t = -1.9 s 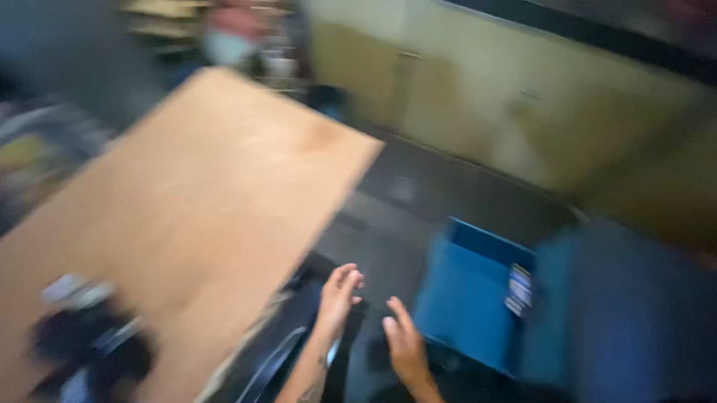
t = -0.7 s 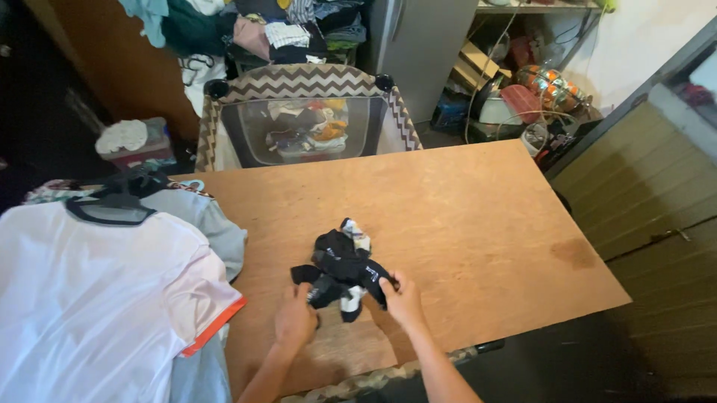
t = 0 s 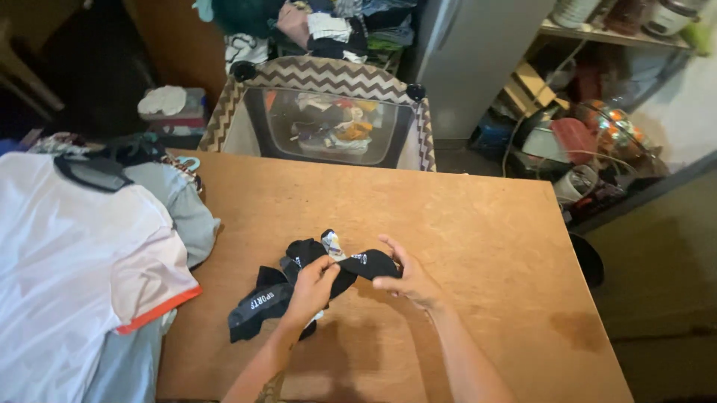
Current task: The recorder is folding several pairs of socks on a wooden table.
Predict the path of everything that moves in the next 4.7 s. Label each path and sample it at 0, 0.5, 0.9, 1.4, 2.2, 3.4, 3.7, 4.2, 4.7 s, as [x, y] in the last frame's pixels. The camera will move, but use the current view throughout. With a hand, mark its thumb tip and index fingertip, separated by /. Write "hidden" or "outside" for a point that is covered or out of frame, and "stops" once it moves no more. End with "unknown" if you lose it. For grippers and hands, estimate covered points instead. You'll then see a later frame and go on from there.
black ankle sock with white lettering: [365, 265] [369, 279] [385, 291] [397, 311] [388, 305] [389, 300] [391, 296] [395, 304] [398, 305]
left hand: [336, 267]/[338, 271] [341, 274]/[340, 271] [358, 280]/[358, 273] [380, 312]/[381, 302] [361, 302]/[355, 290] [366, 302]/[362, 294] [375, 294]/[371, 290] [369, 295]/[363, 287] [375, 300]/[367, 293]
right hand: [375, 283]/[380, 240] [400, 269]/[395, 271] [425, 281]/[423, 285] [416, 324]/[420, 302] [420, 310]/[421, 305] [423, 311]/[410, 298] [412, 306]/[409, 299] [429, 298]/[427, 295] [426, 299]/[429, 300]

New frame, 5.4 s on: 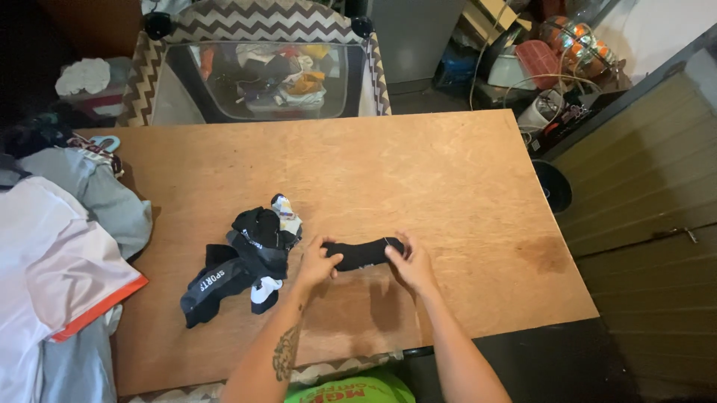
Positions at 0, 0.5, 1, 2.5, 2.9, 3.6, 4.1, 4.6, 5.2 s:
black ankle sock with white lettering: [363, 254] [357, 262] [353, 264] [328, 254] [320, 257] [320, 257] [320, 257] [347, 252] [372, 263]
small light gray sock with black trim: [286, 215] [286, 215] [286, 215] [286, 215] [279, 221] [298, 237] [331, 266] [366, 305] [366, 305]
left hand: [342, 256]/[335, 240] [329, 259]/[325, 246] [328, 261]/[313, 256] [314, 249]/[302, 229] [284, 223]/[282, 217] [289, 214]/[306, 219] [320, 243]/[323, 247] [320, 254]/[305, 248] [353, 259]/[358, 255]
right hand: [388, 249]/[395, 233] [391, 255]/[392, 254] [388, 253]/[391, 251] [370, 259]/[372, 246] [372, 246]/[375, 232] [332, 233]/[329, 224] [356, 252]/[357, 254] [346, 276]/[349, 244] [368, 259]/[364, 252]

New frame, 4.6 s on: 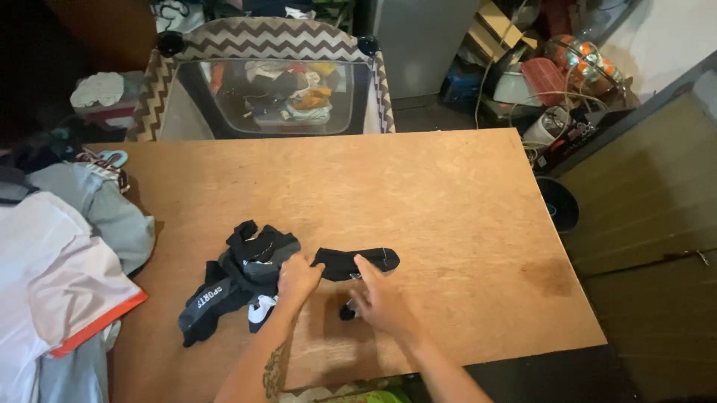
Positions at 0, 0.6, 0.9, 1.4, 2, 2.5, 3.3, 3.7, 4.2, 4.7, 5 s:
black ankle sock with white lettering: [354, 263] [379, 276] [377, 271] [379, 267] [384, 260] [386, 264] [414, 265] stops
small light gray sock with black trim: [354, 307] [354, 307] [354, 307] [354, 307] [354, 307] [380, 304] [372, 290] [370, 285] [368, 283] [376, 289] [378, 293]
left hand: [325, 266]/[310, 260] [358, 271]/[363, 268] [362, 280]/[364, 268] [371, 290]/[367, 278] [386, 305]/[384, 269] [359, 311]/[368, 298] [357, 293]/[358, 286] [365, 297]/[361, 290] [363, 285]/[364, 281] [367, 286]/[371, 282] [370, 298]/[360, 278]
right hand: [351, 289]/[355, 257] [373, 272]/[369, 265] [383, 266]/[385, 257] [390, 254]/[390, 252] [386, 285]/[388, 263] [398, 263]/[398, 249] [382, 288]/[390, 263] [379, 279]/[384, 275] [379, 283]/[374, 273] [374, 288]/[377, 280] [381, 288]/[390, 277]

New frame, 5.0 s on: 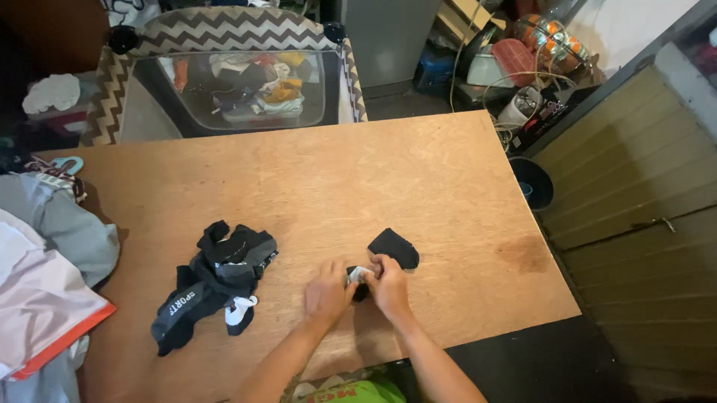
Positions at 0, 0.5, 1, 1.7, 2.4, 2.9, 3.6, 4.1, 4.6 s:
black ankle sock with white lettering: [393, 249] [393, 249] [393, 249] [393, 249] [394, 232] [401, 243] stops
small light gray sock with black trim: [358, 279] [361, 283] [364, 282] [389, 239] [402, 223] [402, 232] stops
dark gray SPORTS sock: [250, 259] [250, 259] [250, 259] [250, 259] [250, 259] [237, 262] [297, 252] [320, 257] [329, 260]
left hand: [353, 282]/[343, 263] [352, 289]/[353, 273] [353, 284]/[348, 276] [340, 266]/[337, 260] [308, 272]/[306, 264] [237, 285]/[240, 274] [270, 234]/[268, 230] [332, 292]/[332, 263] [317, 279]/[302, 250]
right hand: [364, 272]/[373, 260] [365, 305]/[364, 295] [365, 284]/[376, 272] [398, 240]/[400, 234] [398, 241]/[394, 225] [339, 274]/[343, 249] [323, 254]/[322, 253] [348, 282]/[341, 263] [368, 283]/[355, 275]

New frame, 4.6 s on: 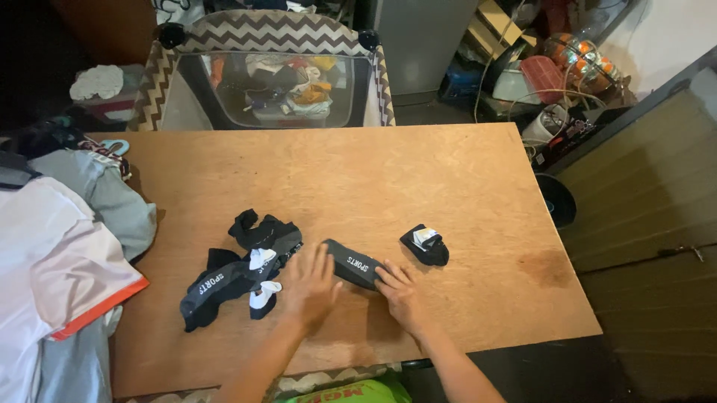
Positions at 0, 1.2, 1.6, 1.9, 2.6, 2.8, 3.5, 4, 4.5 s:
dark gray SPORTS sock: [355, 265] [361, 273] [358, 269] [362, 271] [340, 272] [343, 267] [342, 267] [346, 273] [353, 277]
left hand: [341, 284]/[327, 254] [374, 318]/[363, 277] [370, 298]/[368, 266] [341, 266]/[348, 259] [335, 273]/[325, 253] [333, 270]/[330, 255] [337, 292]/[335, 265] [340, 279]/[334, 253] [345, 279]/[334, 270]
right hand: [391, 291]/[378, 282] [391, 280]/[402, 282] [382, 266]/[386, 265] [370, 272]/[373, 265] [360, 296]/[351, 278] [349, 298]/[343, 280] [352, 296]/[347, 270] [354, 291]/[350, 275] [416, 265]/[428, 237]

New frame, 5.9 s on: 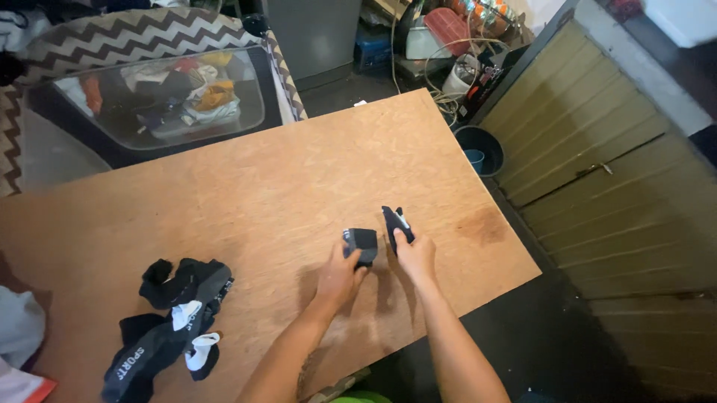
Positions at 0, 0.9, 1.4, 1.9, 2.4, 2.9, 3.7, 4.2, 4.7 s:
black ankle sock with white lettering: [395, 229] [360, 237] [364, 229] stops
small light gray sock with black trim: [402, 221] [365, 229] [369, 224] [365, 214] stops
dark gray SPORTS sock: [361, 245] [340, 226] stops
black ankle sock with white lettering: [177, 281] [177, 281] [177, 281] [133, 256] [154, 259] [218, 271] [263, 270] [286, 268] [300, 269]
left hand: [367, 275]/[362, 252] [358, 282]/[359, 250] [317, 273]/[307, 251] [156, 283]/[141, 256] [146, 240]/[154, 238] [209, 256]/[209, 257] [244, 263]/[240, 257] [274, 272]/[246, 243] [271, 261]/[261, 263]
right hand: [397, 230]/[402, 224] [361, 253]/[369, 224] [360, 250]/[364, 224] [330, 241]/[341, 212] [212, 270]/[213, 235] [237, 274]/[232, 265] [282, 261]/[281, 261] [315, 273]/[315, 251] [288, 305]/[293, 273]

